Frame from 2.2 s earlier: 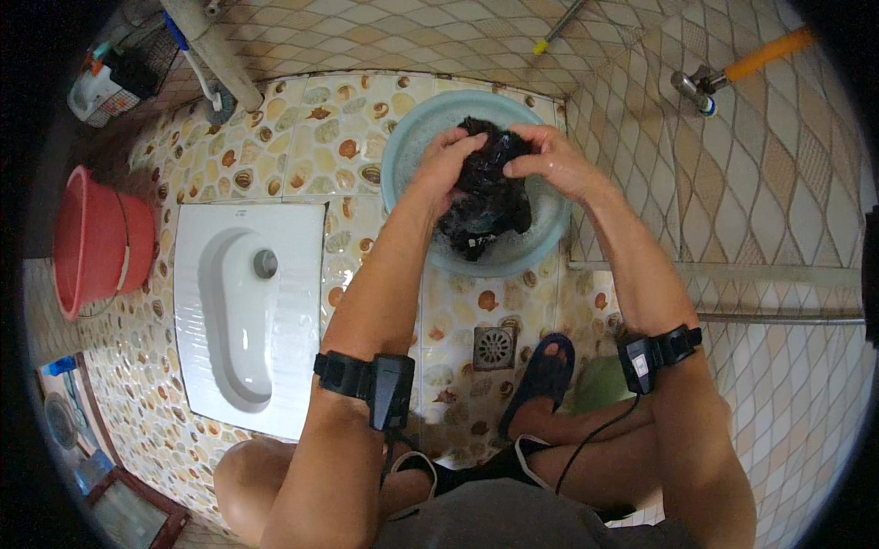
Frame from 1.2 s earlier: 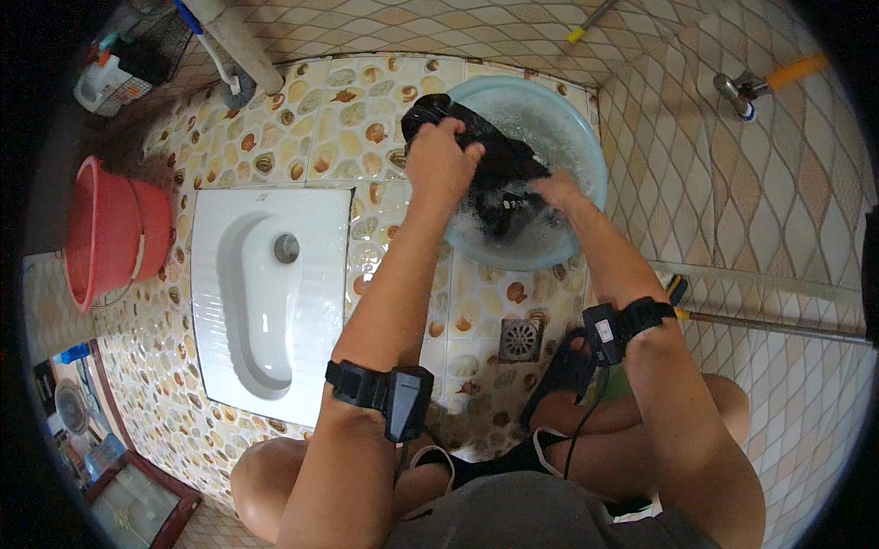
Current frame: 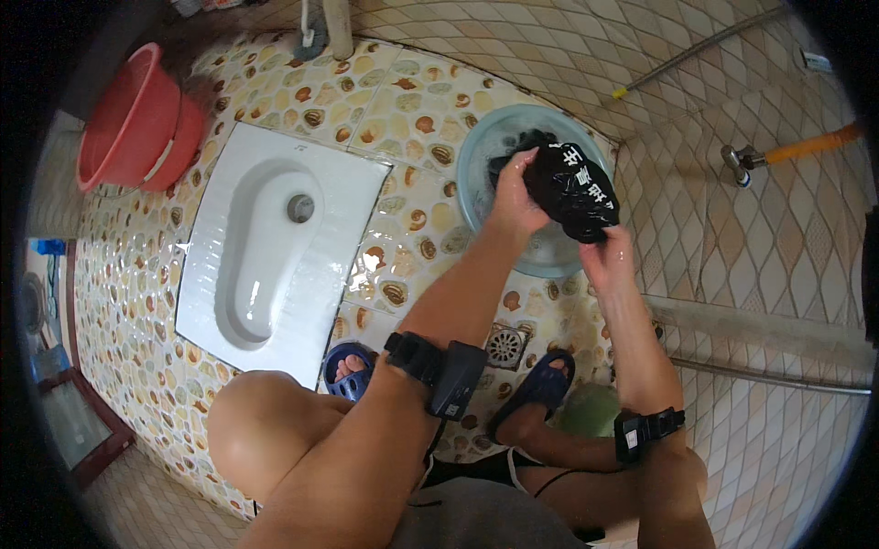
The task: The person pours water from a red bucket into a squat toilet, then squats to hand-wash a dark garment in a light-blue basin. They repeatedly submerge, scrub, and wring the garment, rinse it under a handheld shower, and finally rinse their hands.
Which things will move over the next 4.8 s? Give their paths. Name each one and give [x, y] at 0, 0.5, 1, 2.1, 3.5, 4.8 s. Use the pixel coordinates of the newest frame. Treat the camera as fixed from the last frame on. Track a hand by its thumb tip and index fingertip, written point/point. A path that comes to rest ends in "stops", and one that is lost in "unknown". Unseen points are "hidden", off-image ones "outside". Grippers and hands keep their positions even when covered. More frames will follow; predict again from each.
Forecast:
black garment with white print: [566, 185] [536, 187] [522, 158] [548, 185] [595, 227] [573, 275]
left hand: [536, 146]/[553, 144] [543, 161]/[555, 164] [519, 124]/[515, 135] [559, 146]/[569, 166] [601, 196]/[621, 218] [616, 231]/[601, 232]
right hand: [592, 217]/[593, 195] [545, 241]/[541, 226] [538, 223]/[574, 169] [590, 199]/[540, 202] [639, 160]/[613, 155] [580, 177]/[585, 172]

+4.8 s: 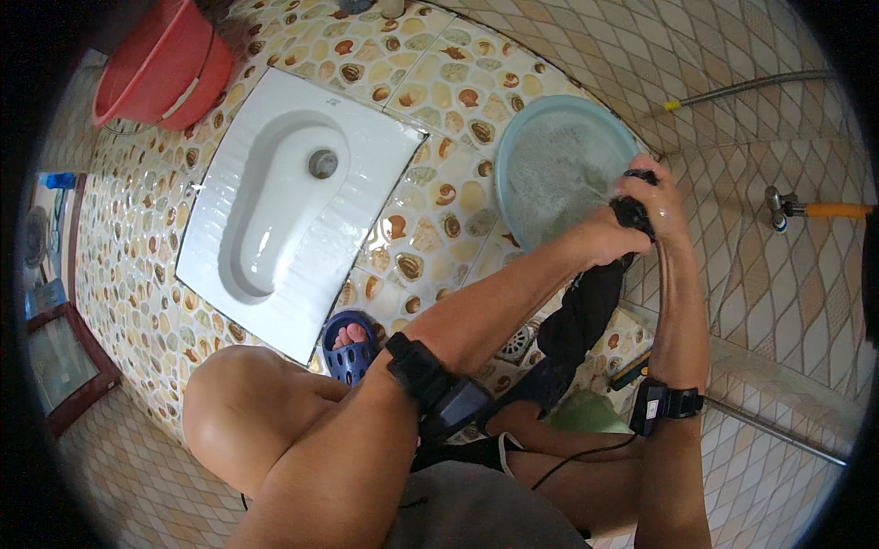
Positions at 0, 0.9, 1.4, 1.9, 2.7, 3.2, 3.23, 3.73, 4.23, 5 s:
black garment with white print: [599, 281] [605, 234] [537, 141] [583, 182] [692, 113] [704, 14] [702, 6] hidden hidden [573, 134]
light-blue plastic basin: [570, 176] [570, 176] [570, 176] [579, 202] [463, 182] [422, 173] [421, 174] [396, 165] [303, 143] [258, 128]
left hand: [650, 246]/[634, 243] [602, 254]/[585, 210] [565, 94]/[546, 86] [618, 137]/[589, 99] [697, 163]/[646, 84] [702, 87]/outside [702, 80]/outside [686, 5]/outside unknown
right hand: [625, 183]/[631, 179] [619, 172]/[608, 187] [568, 200]/[569, 190] [624, 213]/[625, 199] [570, 216]/[586, 192] [533, 169]/[546, 137] [531, 168]/[544, 137] [497, 123]/[504, 101] [369, 96]/[357, 66] [364, 78]/[295, 52]

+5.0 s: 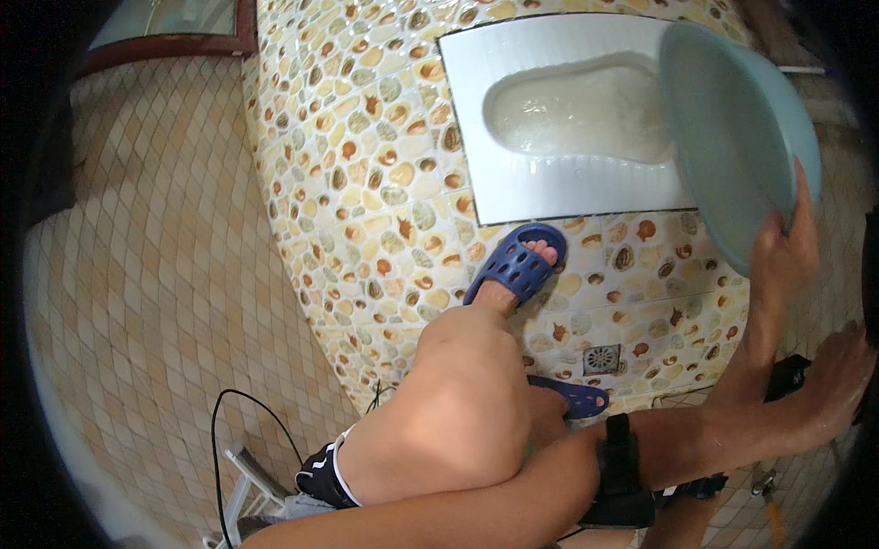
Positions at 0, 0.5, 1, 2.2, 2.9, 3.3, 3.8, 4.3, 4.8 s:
black garment with white print: [788, 376] [839, 398] [760, 317] [731, 314] stops
light-blue plastic basin: [738, 148] [707, 291] [724, 322] stops
right hand: [782, 218]/[794, 168] [730, 355]/[735, 349] [769, 418]/[778, 422] [796, 409]/[792, 409] [812, 366]/[801, 352] [829, 398]/[821, 380] [821, 426]/[811, 411] [828, 399]/[821, 383] [849, 376]/[855, 356]

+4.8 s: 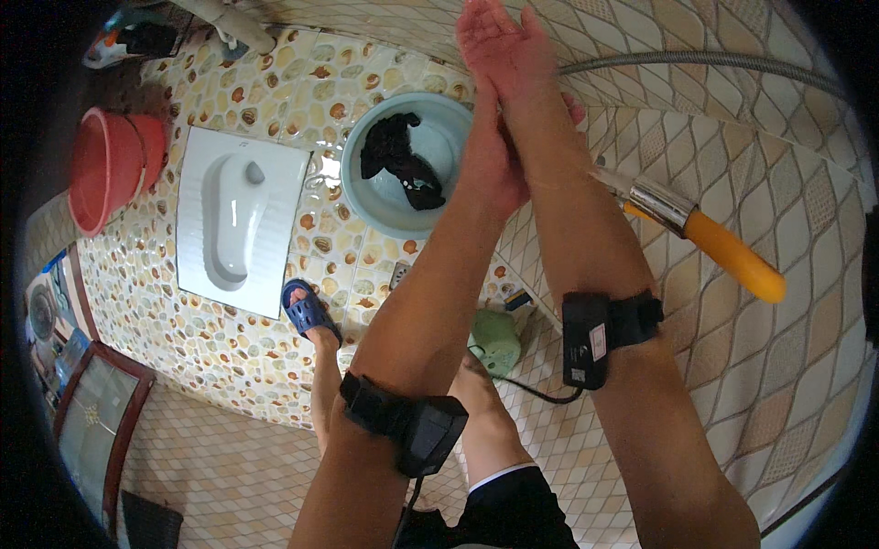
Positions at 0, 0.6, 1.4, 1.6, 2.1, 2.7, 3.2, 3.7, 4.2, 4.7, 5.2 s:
left hand: [474, 80]/[551, 86] [529, 71]/[553, 95] [523, 73]/[558, 84] [550, 64]/[570, 83] [574, 126]/[569, 125] [567, 46]/[580, 60] [603, 116]/[562, 68] [612, 158]/[569, 125] [610, 143]/[589, 92] [614, 111]/[615, 101] [619, 128]/[554, 79]
right hand: [521, 12]/[484, 3] [463, 26]/[455, 39] [516, 45]/[488, 45] [544, 106]/[526, 83] [459, 172]/[468, 180] [547, 162]/[506, 158] [616, 101]/[552, 77] [613, 97]/[551, 75] [613, 102]/[550, 70] [602, 100]/[565, 83] [585, 83]/[536, 68]

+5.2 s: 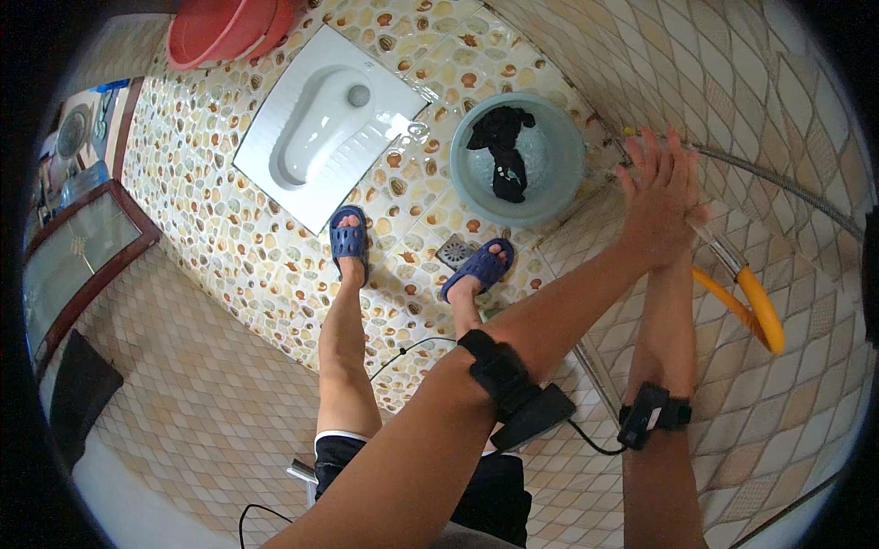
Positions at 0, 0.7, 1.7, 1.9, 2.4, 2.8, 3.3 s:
left hand: [706, 203]/[679, 148] [672, 206]/[660, 171] [669, 158]/[688, 176] [702, 191]/[692, 187] [561, 204]/[559, 198] [360, 220]/[365, 214] [200, 245]/[211, 241]
right hand: [697, 161]/[665, 133] [663, 147]/[631, 129] [685, 100]/[663, 71] [667, 79]/[637, 71] [623, 118]/[616, 131] [625, 209]/[611, 193] [590, 364]/[602, 347]

